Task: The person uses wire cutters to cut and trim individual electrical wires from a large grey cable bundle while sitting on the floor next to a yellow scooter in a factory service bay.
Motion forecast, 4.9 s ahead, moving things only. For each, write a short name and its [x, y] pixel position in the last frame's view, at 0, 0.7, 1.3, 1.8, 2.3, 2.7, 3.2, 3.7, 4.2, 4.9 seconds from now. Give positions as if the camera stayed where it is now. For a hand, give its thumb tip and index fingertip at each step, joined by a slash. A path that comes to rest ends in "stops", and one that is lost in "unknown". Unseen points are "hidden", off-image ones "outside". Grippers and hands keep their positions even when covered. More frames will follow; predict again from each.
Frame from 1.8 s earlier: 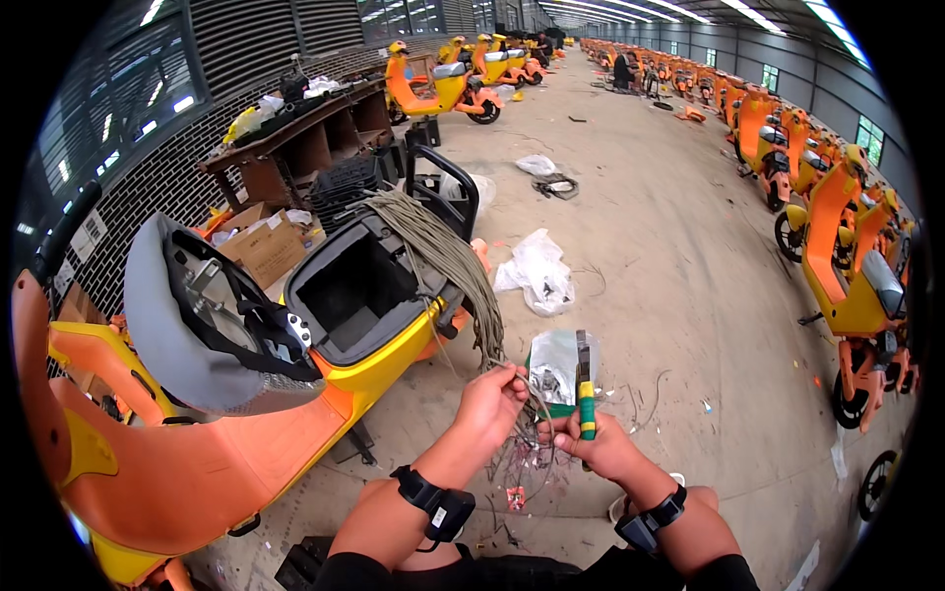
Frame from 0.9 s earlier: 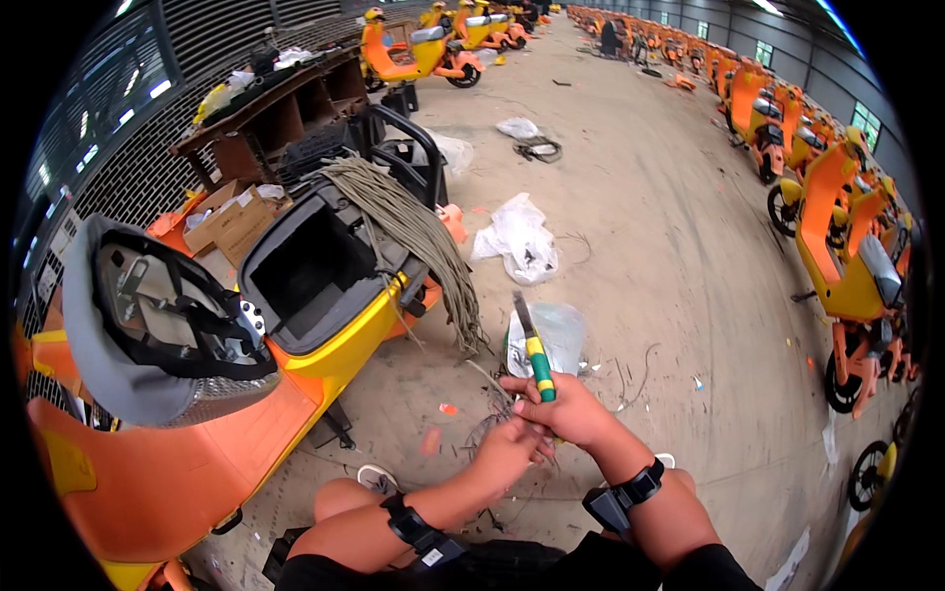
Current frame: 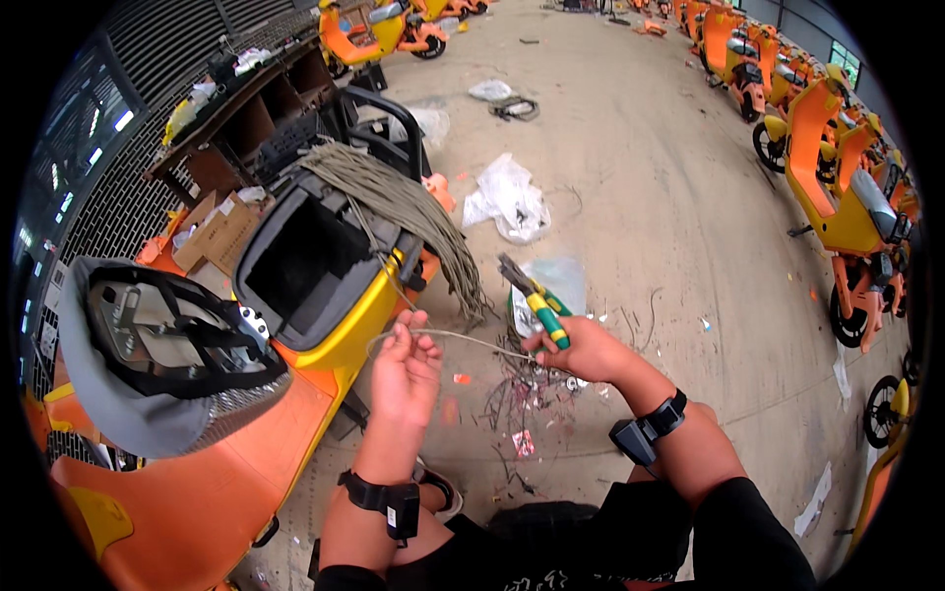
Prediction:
green and yellow wire cutters: [540, 304] [553, 264] [535, 324] [554, 304] [549, 300] [555, 310] [547, 316] [550, 326] [535, 336] [520, 350]
single thin grey cable: [450, 335] [475, 310] [505, 371] [514, 366] [511, 370] [449, 315] [468, 303] [485, 312] [487, 309] [528, 345]
left hand: [397, 323]/[406, 311] [466, 342]/[469, 329] [479, 385]/[485, 379] [501, 372]/[504, 366] [495, 375]/[499, 387] [440, 313]/[453, 319] [464, 315]/[473, 322] [481, 319]/[487, 326] [485, 316]/[493, 331] [539, 368]/[509, 373]
right hand: [540, 361]/[558, 352] [542, 317]/[561, 317] [549, 366]/[556, 361] [543, 360]/[566, 358] [537, 357]/[563, 354] [559, 366]/[561, 360] [553, 375]/[541, 359] [560, 385]/[543, 370] [548, 393]/[531, 376] [520, 399]/[513, 366]

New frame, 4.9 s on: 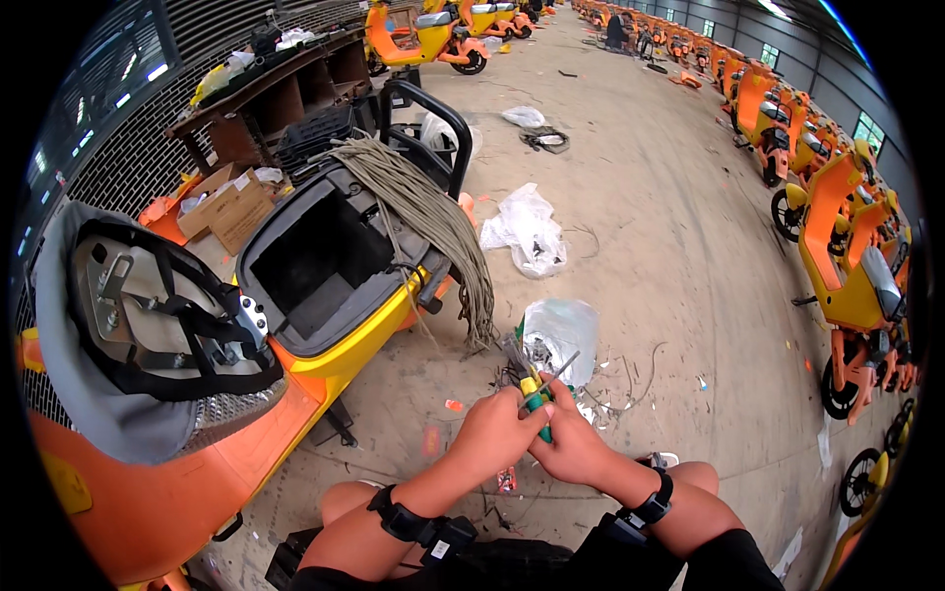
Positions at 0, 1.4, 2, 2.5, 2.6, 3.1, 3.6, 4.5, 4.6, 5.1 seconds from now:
green and yellow wire cutters: [532, 392] [556, 351] [544, 367] [539, 383] [539, 384] [544, 402] [546, 398] [538, 390] [533, 390] [519, 382]
single thin grey cable: [542, 389] [493, 333] [505, 342] [508, 355] [508, 358] [518, 370] [516, 369] [513, 373] [507, 375] [494, 364]
left hand: [550, 414]/[517, 414] [488, 342]/[486, 342] [501, 350]/[497, 353] [509, 361]/[503, 362] [509, 363]/[501, 372] [516, 371]/[513, 385] [519, 374]/[507, 394] [511, 373]/[498, 396] [503, 372]/[496, 394] [495, 372]/[488, 364]
right hand: [523, 441]/[520, 406] [563, 378]/[565, 402] [553, 425]/[545, 414] [564, 447]/[538, 419] [564, 447]/[534, 412] [568, 463]/[552, 445] [571, 457]/[561, 445] [557, 448]/[553, 441] [551, 447]/[545, 441] [519, 424]/[528, 423]

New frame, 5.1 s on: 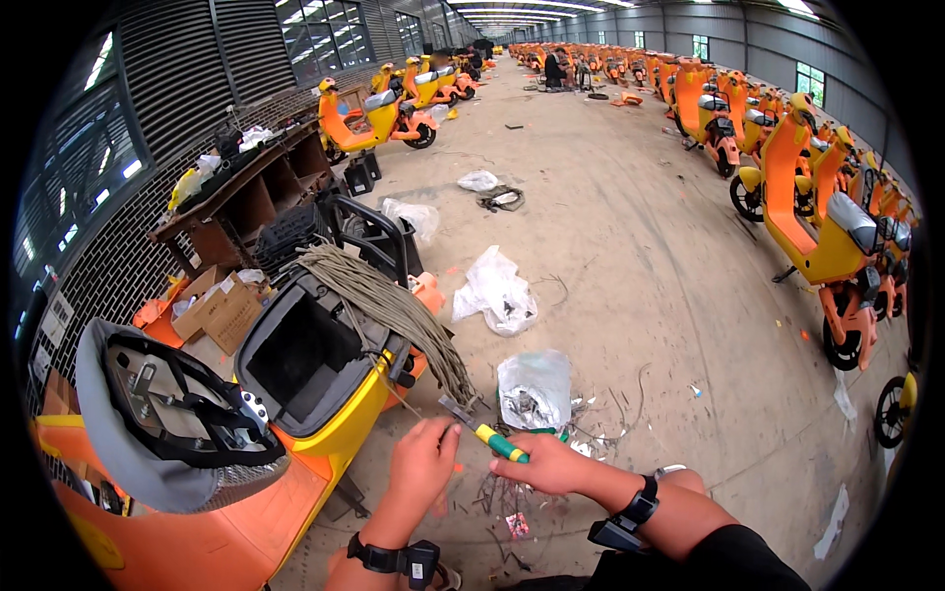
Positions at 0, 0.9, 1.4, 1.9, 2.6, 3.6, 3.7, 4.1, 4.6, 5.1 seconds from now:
green and yellow wire cutters: [487, 434] [512, 418] [539, 419] [528, 414] [527, 434] [524, 448] [521, 450] [527, 446] [518, 441] [504, 440]
single thin grey cable: [458, 423] [484, 409] [510, 411] [504, 402] [493, 422] [499, 445] [499, 449] [495, 445] [488, 439] [478, 436]
left hand: [459, 429]/[453, 423] [482, 407]/[488, 416] [501, 406]/[512, 420] [500, 403]/[496, 408] [480, 419]/[490, 429] [499, 446]/[483, 453] [496, 451]/[485, 466] [482, 438]/[493, 468] [476, 434]/[492, 462] [475, 437]/[464, 442]
right hand: [493, 470]/[505, 468] [523, 454]/[532, 446] [545, 452]/[540, 446] [529, 444]/[542, 445] [532, 466]/[529, 457] [537, 475]/[559, 475] [536, 480]/[556, 478] [537, 477]/[540, 467] [526, 475]/[526, 462] [515, 470]/[539, 471]

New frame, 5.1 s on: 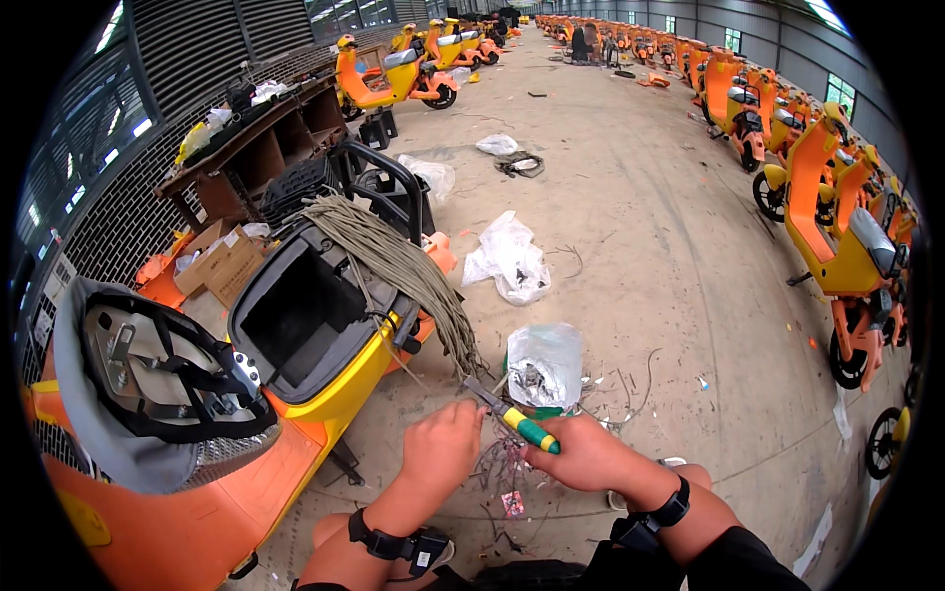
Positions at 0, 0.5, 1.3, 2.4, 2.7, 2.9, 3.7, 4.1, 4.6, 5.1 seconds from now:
green and yellow wire cutters: [514, 418] [527, 424] [539, 413] [530, 408] [532, 396] [531, 403] [541, 413] [553, 419] [551, 404] [555, 412]
single thin grey cable: [486, 412] [498, 419] [508, 402] [493, 420] [485, 417] [486, 402] [513, 412] [509, 421] [513, 399] [518, 401]
left hand: [482, 413]/[470, 417] [491, 415]/[498, 437] [507, 401]/[497, 404] [496, 416]/[525, 450] [508, 423]/[517, 441] [486, 411]/[477, 404] [508, 417]/[489, 413] [510, 421]/[532, 471] [518, 408]/[506, 411] [519, 406]/[505, 411]
right hand: [524, 453]/[548, 454] [537, 459]/[545, 451] [546, 446]/[557, 437] [538, 441]/[543, 431] [537, 431]/[543, 422] [538, 443]/[543, 432] [551, 451]/[564, 443] [557, 453]/[559, 436] [558, 436]/[569, 432] [556, 446]/[577, 445]

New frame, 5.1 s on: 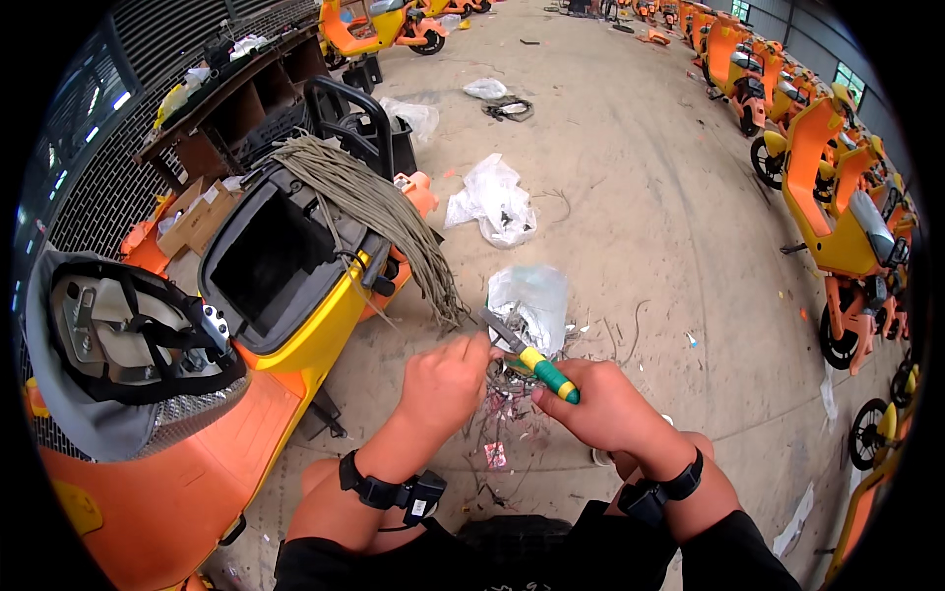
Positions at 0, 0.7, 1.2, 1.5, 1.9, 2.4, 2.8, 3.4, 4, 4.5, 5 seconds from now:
green and yellow wire cutters: [533, 359] [528, 362] [504, 345] [495, 350] [516, 372] [499, 348] [510, 360] [510, 352] [517, 365] [529, 374] [515, 352]
single thin grey cable: [493, 346] [474, 371] [465, 325] [457, 332] [467, 366] [461, 329] [464, 345] [475, 341] [471, 345] [484, 372] [479, 337]
left hand: [494, 351]/[479, 357] [462, 347]/[475, 395] [462, 328]/[469, 336] [454, 335]/[443, 332] [459, 363]/[478, 399] [459, 338]/[448, 333] [462, 344]/[477, 373] [479, 346]/[467, 355] [472, 348]/[488, 374] [470, 364]/[484, 395] [479, 345]/[470, 339]
right hand: [533, 397]/[557, 397] [524, 399]/[534, 378] [507, 378]/[518, 370] [497, 387]/[512, 382] [510, 406]/[514, 384] [500, 384]/[508, 369] [505, 404]/[509, 387] [507, 389]/[518, 379] [511, 408]/[518, 383] [519, 411]/[516, 387] [519, 391]/[532, 372]

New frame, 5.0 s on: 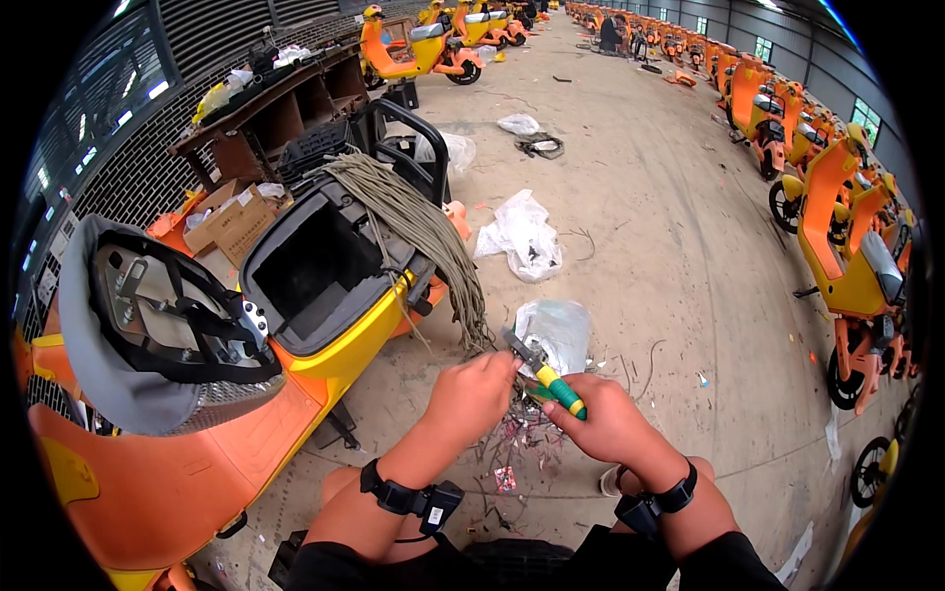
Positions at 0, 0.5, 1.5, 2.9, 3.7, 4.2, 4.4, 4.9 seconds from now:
green and yellow wire cutters: [546, 375] [556, 389] [550, 383] [535, 372] [530, 373] [518, 366] [516, 379] [513, 372]
single thin grey cable: [515, 359] [521, 377] [512, 365] [505, 355] [492, 355] [481, 346] [468, 358] [447, 380]
left hand: [516, 366]/[507, 361] [512, 372]/[527, 399] [513, 362]/[521, 387] [499, 359]/[491, 369] [487, 352]/[503, 370] [478, 341]/[488, 361] [462, 352]/[479, 371] [455, 340]/[475, 356]
right hand: [548, 411]/[559, 395] [552, 427]/[551, 401] [546, 421]/[553, 398] [536, 403]/[548, 389] [528, 406]/[533, 387] [516, 403]/[526, 390] [514, 410]/[521, 394] [507, 411]/[505, 399]

